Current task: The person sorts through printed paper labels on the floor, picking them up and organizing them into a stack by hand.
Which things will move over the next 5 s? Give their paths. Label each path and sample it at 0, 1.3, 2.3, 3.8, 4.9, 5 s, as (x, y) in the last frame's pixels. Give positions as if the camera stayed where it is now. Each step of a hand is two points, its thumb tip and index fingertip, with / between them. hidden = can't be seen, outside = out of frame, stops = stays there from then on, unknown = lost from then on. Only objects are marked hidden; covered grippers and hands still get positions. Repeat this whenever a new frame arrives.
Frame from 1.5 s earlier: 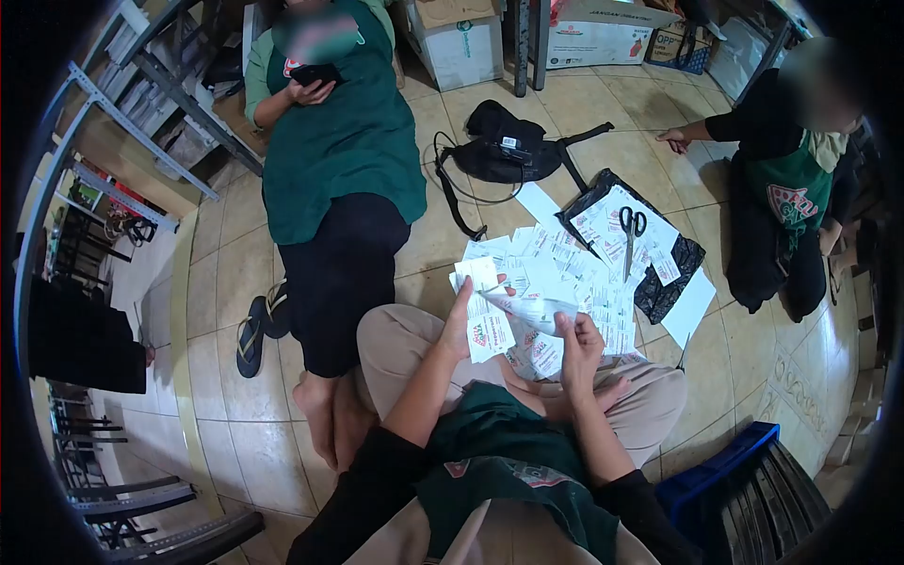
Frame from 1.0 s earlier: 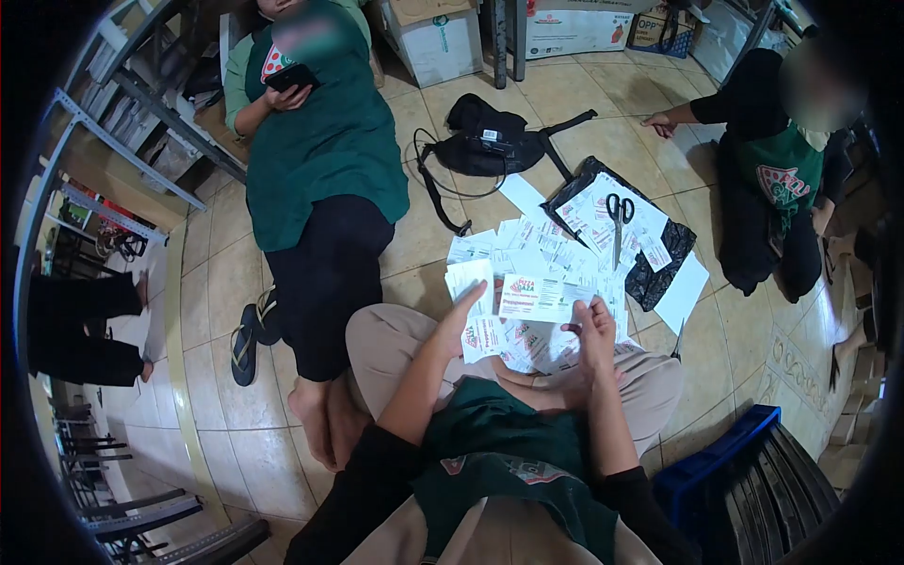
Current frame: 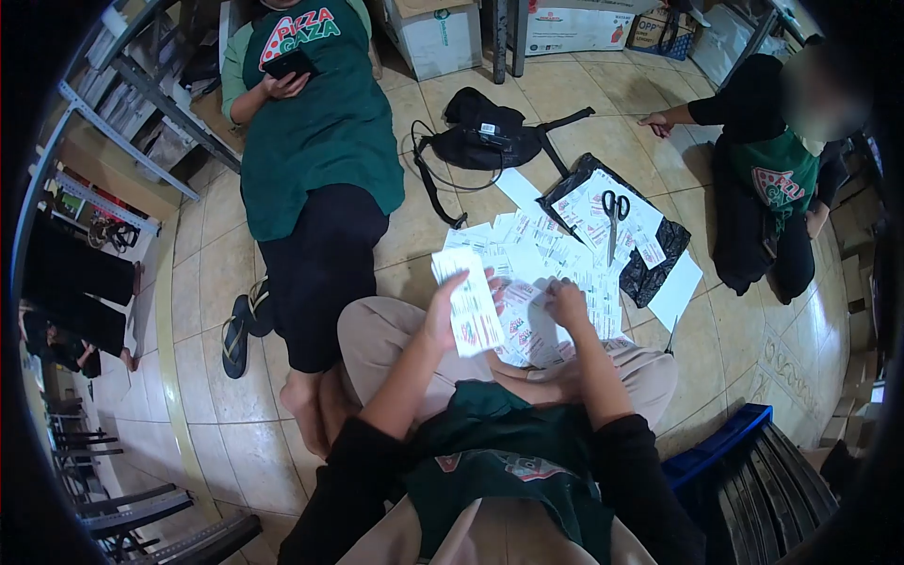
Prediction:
stack of printed paper labels: (469, 304) (475, 300) (491, 292) (485, 290) (480, 298) (477, 292)
printed paper label: (534, 301) (526, 269) (526, 272) hidden hidden hidden
left hand: (467, 276)/(494, 275) (477, 264)/(491, 273) (503, 292)/(505, 292) (504, 288)/(508, 286) (458, 257)/(490, 263) (453, 253)/(490, 260)
right hand: (550, 303)/(551, 291) (534, 293)/(555, 270) (529, 292)/(551, 273) (523, 299)/(532, 287) (547, 326)/(550, 291) (551, 345)/(546, 309)

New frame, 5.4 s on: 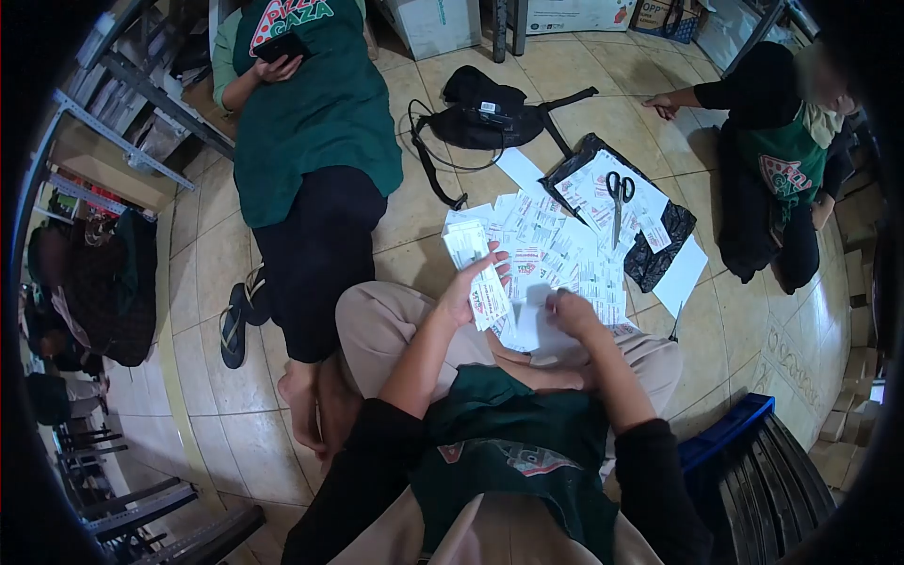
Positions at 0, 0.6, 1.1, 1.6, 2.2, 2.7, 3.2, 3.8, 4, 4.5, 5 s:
stack of printed paper labels: (480, 282) (495, 289) (474, 275) (474, 278) (498, 288) (480, 276) (480, 287) (506, 331) (509, 321) (503, 296) (488, 286)
printed paper label: (537, 305) (497, 285) hidden hidden hidden hidden hidden hidden hidden hidden hidden
printed paper label: hidden hidden (557, 292) (550, 290) (512, 269) hidden hidden hidden hidden hidden hidden
printed paper label: hidden hidden hidden hidden hidden (531, 311) (530, 295) (524, 323) (522, 313) (508, 293) hidden
left hand: (486, 253)/(498, 247) (480, 246)/(526, 261) (447, 238)/(491, 235) (464, 239)/(488, 241) (495, 253)/(514, 257) (465, 243)/(491, 237) (468, 248)/(484, 249) (506, 277)/(520, 280) (503, 275)/(517, 281) (502, 269)/(523, 275) (485, 256)/(504, 254)
right hand: (552, 315)/(553, 307) (556, 265)/(552, 255) (561, 320)/(552, 292) (573, 284)/(577, 281) (546, 280)/(544, 268) (524, 334)/(546, 293) (528, 300)/(533, 289) (528, 286)/(523, 273) (536, 289)/(539, 254) (527, 286)/(531, 265) (523, 304)/(520, 283)

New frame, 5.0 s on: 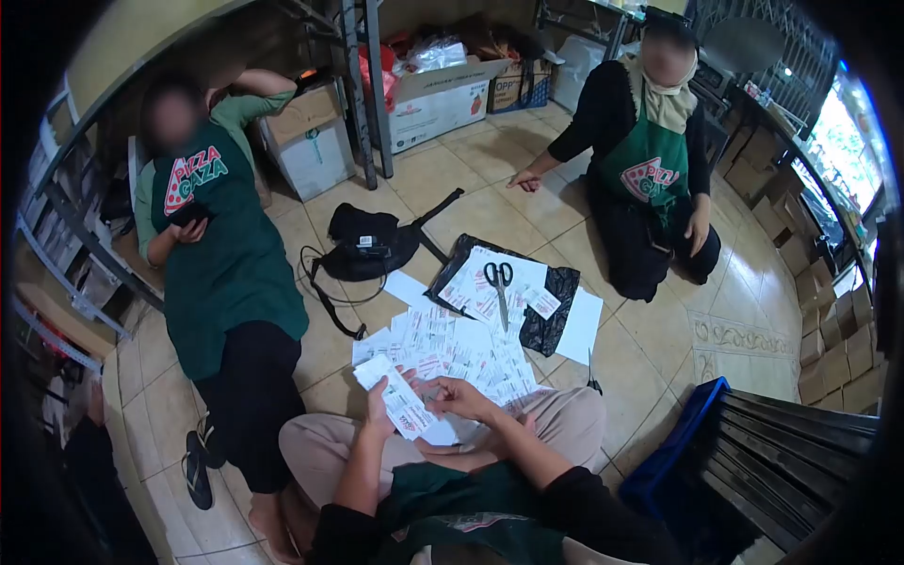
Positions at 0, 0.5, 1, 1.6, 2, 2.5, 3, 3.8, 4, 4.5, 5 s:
stack of printed paper labels: (397, 398) (395, 411) (399, 409) (400, 401) (414, 405) (416, 415) (417, 404) stops
printed paper label: hidden (454, 402) (450, 390) (430, 396) (414, 403) hidden hidden hidden hidden hidden hidden
printed paper label: hidden hidden hidden hidden hidden (376, 346) (393, 356) hidden hidden hidden hidden
left hand: (387, 375)/(404, 368) (372, 371)/(392, 373) (378, 373)/(389, 376) (406, 384)/(416, 382) (411, 383)/(427, 379) (421, 388)/(435, 387) (419, 377)/(433, 383) (419, 372)/(436, 376) stops
right hand: (429, 405)/(423, 389) (449, 407)/(449, 371) (457, 372)/(465, 368) (437, 379)/(438, 369) (423, 402)/(424, 384) (388, 347)/(379, 338) (395, 348)/(371, 326) (398, 302)/(407, 286) (401, 293)/(405, 280) (407, 302)/(413, 289) (410, 292)/(415, 283)

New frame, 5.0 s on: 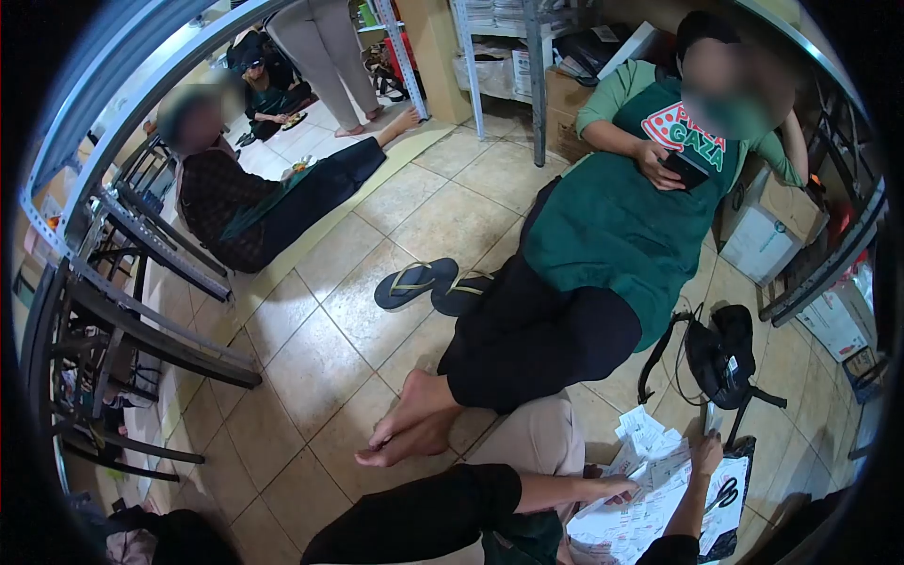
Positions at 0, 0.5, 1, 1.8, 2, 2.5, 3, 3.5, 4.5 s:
stack of printed paper labels: (610, 493) (613, 495) (619, 498) (590, 543) (574, 564) (580, 536) (628, 487) (625, 500) (623, 489)
white paper label strip: (710, 422) (672, 480) (654, 510) hidden hidden hidden hidden hidden hidden
printed paper label: hidden hidden hidden hidden (663, 525) (665, 510) (656, 514) (631, 497) hidden
left hand: (640, 487)/(635, 494) (638, 480)/(645, 487) (644, 485)/(651, 492) (610, 540)/(619, 551) outside (579, 548)/(591, 550) (642, 486)/(647, 495) (642, 480)/(645, 495) (640, 488)/(643, 494)
right hand: (703, 435)/(711, 434) (680, 497)/(673, 500) (648, 519)/(653, 521) (654, 540)/(667, 533) (658, 528)/(679, 519) (675, 512)/(686, 501) (670, 521)/(685, 510) (622, 522)/(633, 508) (659, 543)/(674, 542)

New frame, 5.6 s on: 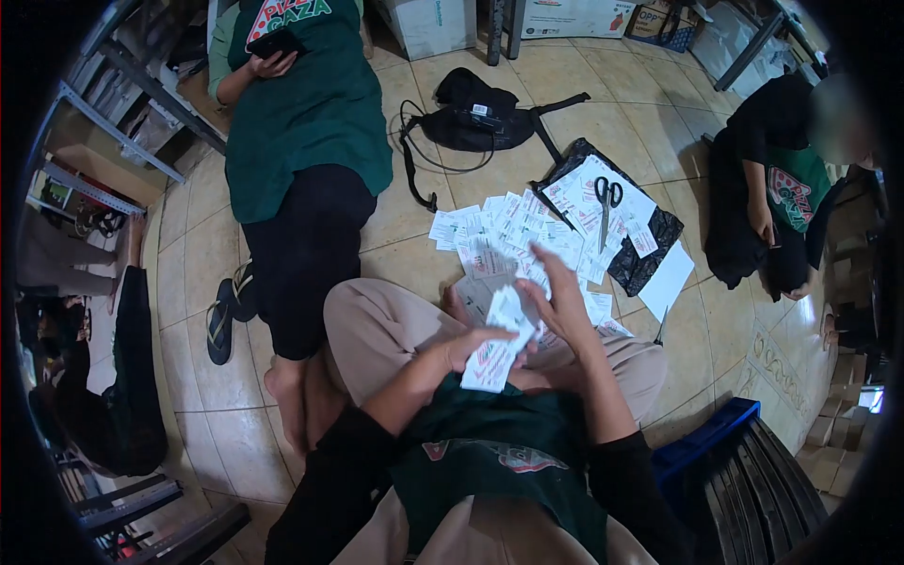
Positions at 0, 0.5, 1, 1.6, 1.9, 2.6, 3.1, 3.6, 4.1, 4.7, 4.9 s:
stack of printed paper labels: (497, 346) (496, 369) (419, 267) (443, 273) (440, 266) stops
printed paper label: hidden hidden (477, 238) (449, 263) hidden hidden hidden hidden hidden hidden hidden
printed paper label: hidden hidden hidden hidden hidden hidden hidden (511, 236) (497, 190) (526, 190) (515, 198)
left hand: (512, 328)/(531, 332) (515, 356)/(533, 357) (414, 233)/(436, 231) (450, 242)/(479, 252) (437, 244)/(457, 239) (434, 245)/(451, 240) stops
right hand: (522, 286)/(536, 255) (530, 267)/(540, 258) (484, 267)/(505, 249) (453, 288)/(454, 278) (510, 250)/(514, 235) (508, 230)/(494, 211) (524, 230)/(510, 222) (523, 231)/(514, 222) (510, 194)/(513, 182) (536, 186)/(538, 189) (528, 193)/(529, 192)

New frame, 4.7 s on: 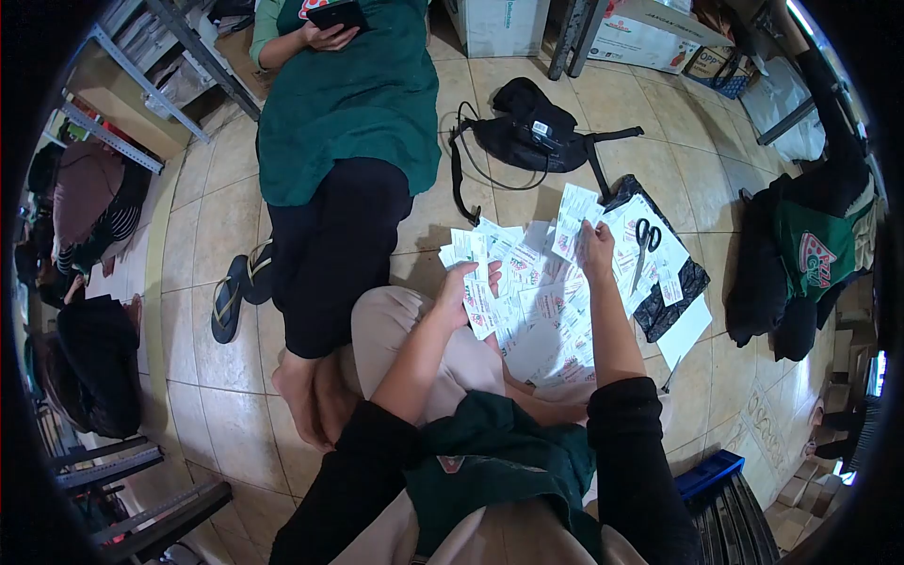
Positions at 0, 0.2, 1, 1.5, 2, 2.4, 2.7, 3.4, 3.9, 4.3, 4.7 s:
stack of printed paper labels: (475, 285) (476, 286) (476, 285) (471, 282) (489, 295) (524, 383) (520, 406) (481, 309) (486, 315) (498, 327) (504, 323)
printed paper label: hidden hidden (507, 246) (505, 242) (489, 281) hidden hidden hidden hidden hidden hidden
printed paper label: hidden hidden hidden hidden hidden hidden hidden (544, 337) (562, 329) (530, 327) (545, 322)
left hand: (475, 264)/(488, 261) (475, 264)/(488, 261) (474, 264)/(488, 258) (468, 260)/(480, 255) (498, 267)/(512, 267) (537, 361)/(559, 367) (533, 398)/(548, 396) (480, 272)/(493, 269) (488, 274)/(500, 275) (516, 284)/(533, 292) (523, 289)/(532, 285)
right hand: (584, 220)/(585, 223) (576, 226)/(576, 225) (509, 257)/(518, 236) (520, 251)/(527, 239) (498, 296)/(508, 271) (565, 334)/(579, 303) (552, 376)/(549, 355) (534, 356)/(554, 323) (551, 340)/(561, 328) (551, 355)/(555, 351) (547, 323)/(566, 300)

